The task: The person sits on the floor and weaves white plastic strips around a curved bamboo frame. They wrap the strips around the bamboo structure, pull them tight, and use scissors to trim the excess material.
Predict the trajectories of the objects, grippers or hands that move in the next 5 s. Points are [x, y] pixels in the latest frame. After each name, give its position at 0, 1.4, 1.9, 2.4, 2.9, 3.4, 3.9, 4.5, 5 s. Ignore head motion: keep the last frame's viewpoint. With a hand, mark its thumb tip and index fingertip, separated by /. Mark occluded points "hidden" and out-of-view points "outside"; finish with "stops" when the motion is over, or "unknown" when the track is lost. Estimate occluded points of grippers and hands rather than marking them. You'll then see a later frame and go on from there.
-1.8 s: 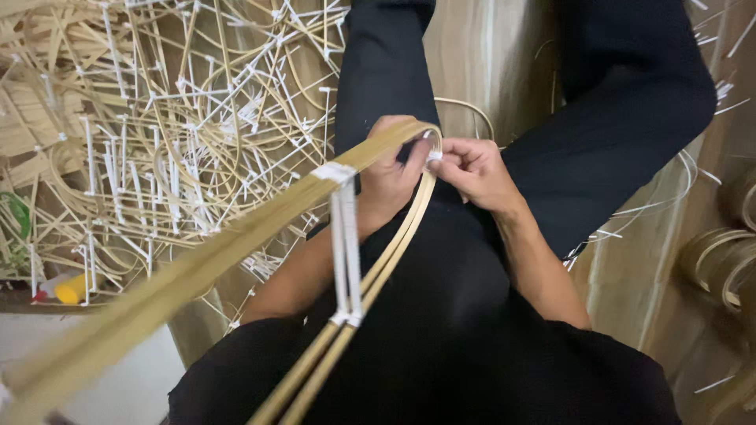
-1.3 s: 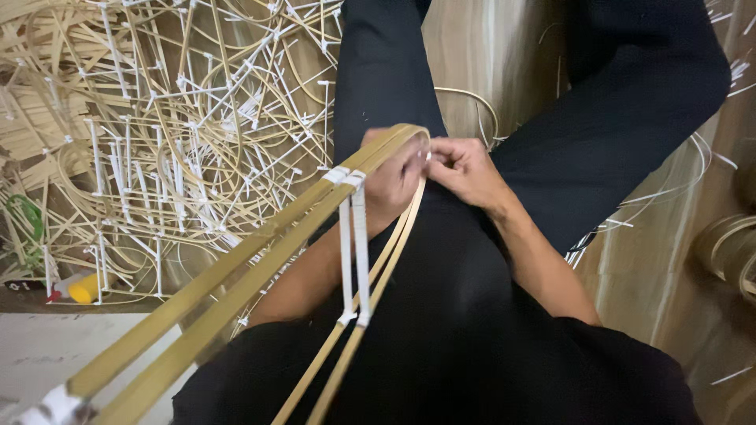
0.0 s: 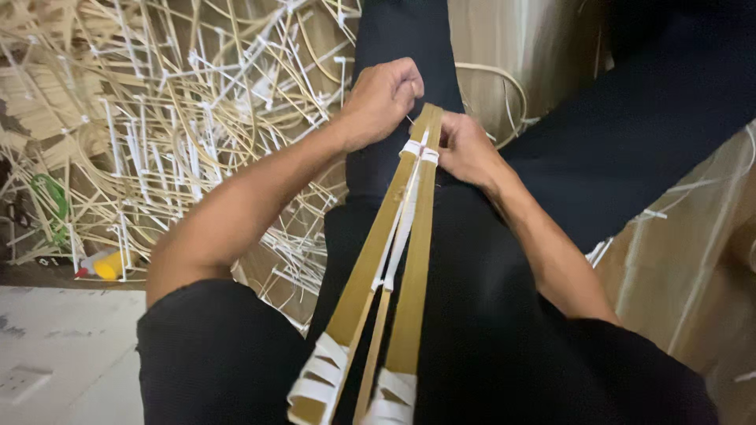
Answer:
curved bamboo frame: [396, 236] [428, 173] outside [431, 19] outside outside [485, 58] [516, 64] [357, 16]
black scissors: hidden hidden [620, 229] [620, 229] [646, 235] [730, 171] [477, 21] [473, 46] outside
white plastic strip: [411, 118] hidden hidden outside outside outside outside outside hidden
left hand: [410, 85]/[414, 91] [326, 18]/[335, 20] [178, 15]/outside [256, 62]/[279, 71] outside/[304, 53] outside [259, 41]/[311, 70] [281, 55]/[331, 83] [24, 31]/[98, 41]
right hand: [413, 150]/[414, 139] [586, 103]/[600, 56] [633, 181]/[641, 170] [622, 229]/[628, 237] [637, 219]/[644, 222] [679, 152]/[718, 133] [464, 84]/[516, 6] [443, 102]/[531, 85] outside

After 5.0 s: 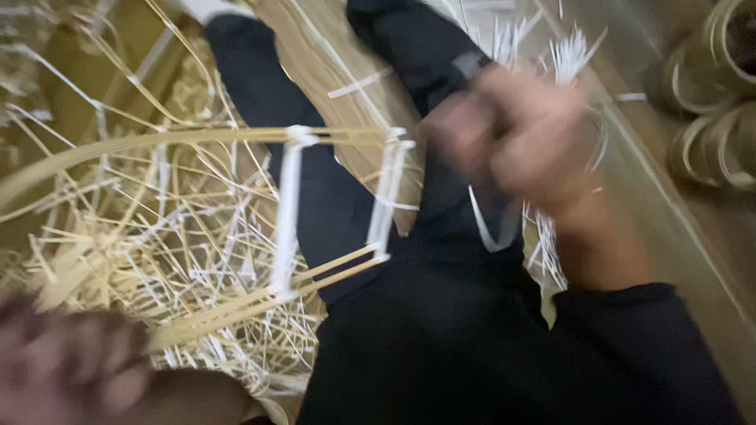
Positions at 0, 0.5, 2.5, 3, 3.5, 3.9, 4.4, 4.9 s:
curved bamboo frame: [213, 213] [257, 199] hidden hidden [226, 190] [220, 199] [198, 222] [190, 222]
black scissors: [478, 130] [588, 196] hidden [580, 210] stops
bundle of white plastic strips: [508, 45] [508, 45] [508, 45] outside outside outside [456, 27] outside
left hand: [17, 334]/[50, 319] [127, 267]/[170, 258] unknown
right hand: [459, 115]/[466, 123] [579, 198]/[596, 206] [510, 21]/[518, 8] [525, 1]/outside outside [594, 4]/outside outside outside

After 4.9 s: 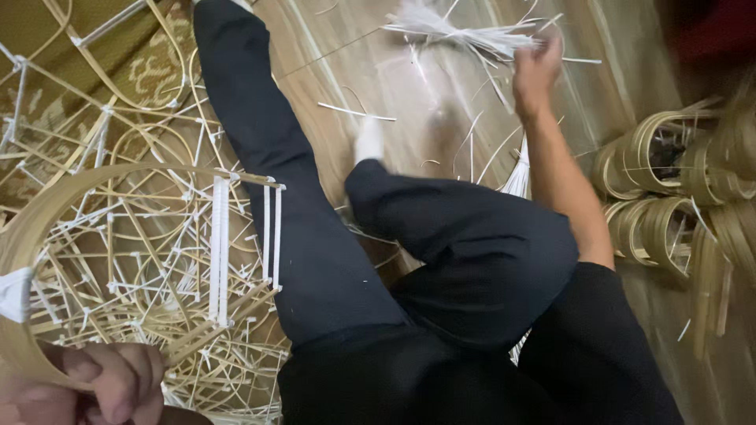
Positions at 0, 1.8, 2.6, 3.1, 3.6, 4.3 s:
curved bamboo frame: [142, 254] [283, 299] [264, 343] [204, 342] [209, 314] [306, 277]
bundle of white plastic strips: [467, 35] [491, 56] stops
long white plastic strip: hidden hidden [258, 400] [358, 306] [388, 262] [322, 365]
left hand: [32, 384]/[90, 364] [206, 379]/[243, 359] [195, 396]/[245, 388] [135, 405]/[192, 371] [148, 389]/[192, 363] [283, 355]/[295, 345]

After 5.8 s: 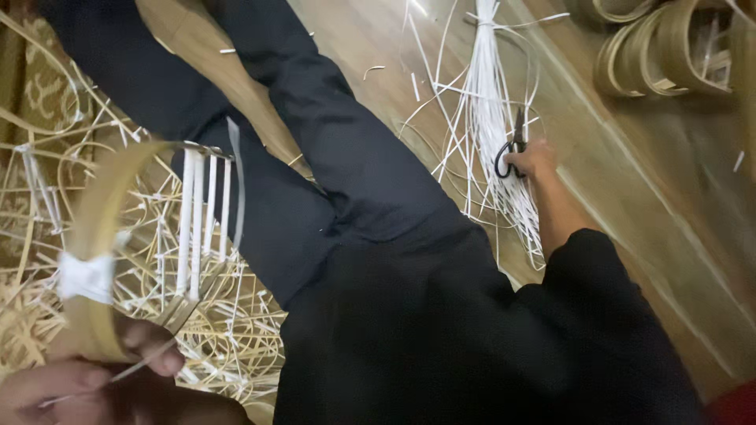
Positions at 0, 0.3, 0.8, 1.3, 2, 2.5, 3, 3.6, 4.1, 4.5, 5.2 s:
curved bamboo frame: [142, 242] [172, 247] [168, 226] [148, 232] [158, 240] [166, 244] [145, 288] [161, 278] [163, 303] [159, 306] [133, 326]
black scissors: [515, 151] [518, 153] [373, 250] [226, 390] outside outside [416, 135] outside stops
long white plastic strip: [234, 242] [292, 274] [249, 322] [228, 340] [237, 350] [242, 360] [238, 369] [268, 325] [313, 260] [332, 236] [247, 339]
left hand: [96, 368]/[113, 343] [171, 378]/[177, 367] [205, 306]/[199, 294] [192, 296]/[194, 292] [202, 298]/[206, 294] [210, 304]/[215, 300] [208, 349]/[216, 339] [239, 336]/[243, 322] [240, 354]/[240, 347] [241, 363]/[242, 360] [196, 372]/[177, 354]
right hand: [500, 157]/[522, 156] [510, 151]/[517, 160] [388, 212]/[398, 183] [266, 338]/[279, 307] [273, 330]/[292, 298] [271, 339]/[299, 304] [418, 97]/[433, 111] [364, 182]/[346, 142] [362, 164]/[352, 117] [441, 173]/[433, 57] [263, 355]/[278, 348]

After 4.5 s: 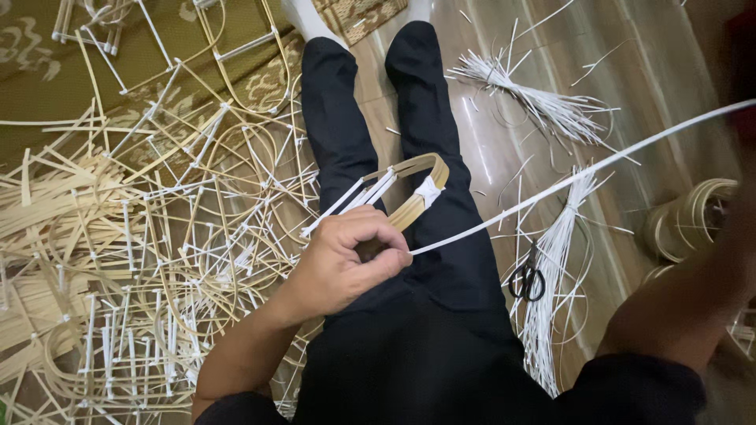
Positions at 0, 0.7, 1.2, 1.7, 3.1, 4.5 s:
curved bamboo frame: [390, 195] [376, 194] [378, 196] [387, 195] [398, 194] [363, 166]
long white plastic strip: [567, 181] [421, 243] [388, 227] [386, 230] [382, 227] [339, 216]
left hand: [403, 258]/[403, 257] [382, 243]/[379, 226] [375, 229]/[381, 240] [371, 230]/[375, 243] [356, 214]/[361, 236] [370, 231]/[382, 228]
right hand: [637, 173]/[670, 124] [433, 253]/[429, 263] [407, 234]/[399, 252] [400, 237]/[398, 256] [401, 235]/[393, 250] [349, 238]/[346, 205]

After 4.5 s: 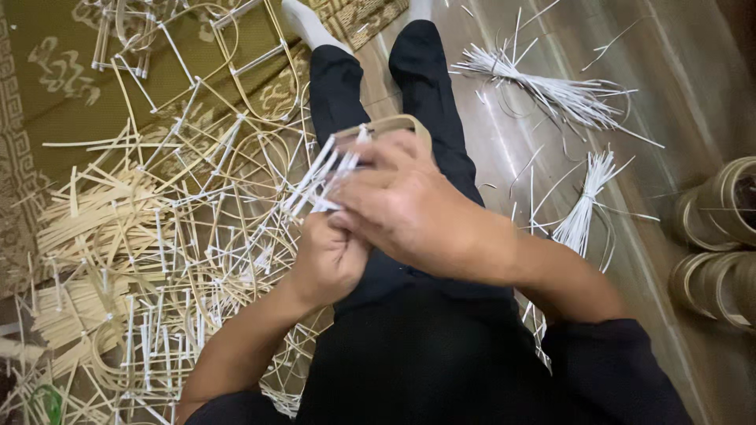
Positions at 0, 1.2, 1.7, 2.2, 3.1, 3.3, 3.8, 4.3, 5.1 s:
curved bamboo frame: [354, 159] [359, 175] [338, 174] [348, 171] [312, 172] [281, 206] [259, 219] [272, 220] [266, 216]
long white plastic strip: [328, 207] [340, 193] [357, 201] [372, 229] [229, 188] [183, 219] [124, 220] [137, 218] [115, 219]
left hand: [364, 222]/[376, 219] [317, 178]/[322, 195] [294, 165]/[300, 182] [315, 170]/[317, 193] [234, 203]/[248, 193] [185, 237]/[211, 237] [121, 240]/[147, 245] [140, 235]/[163, 243] [125, 243]/[165, 255]
right hand: [332, 224]/[325, 192] [356, 228]/[355, 224] [400, 267]/[391, 249] [356, 208]/[351, 180] [216, 157]/[235, 155] [307, 248]/[284, 216] [392, 223]/[383, 182] [380, 208]/[370, 187] [378, 213]/[371, 175]

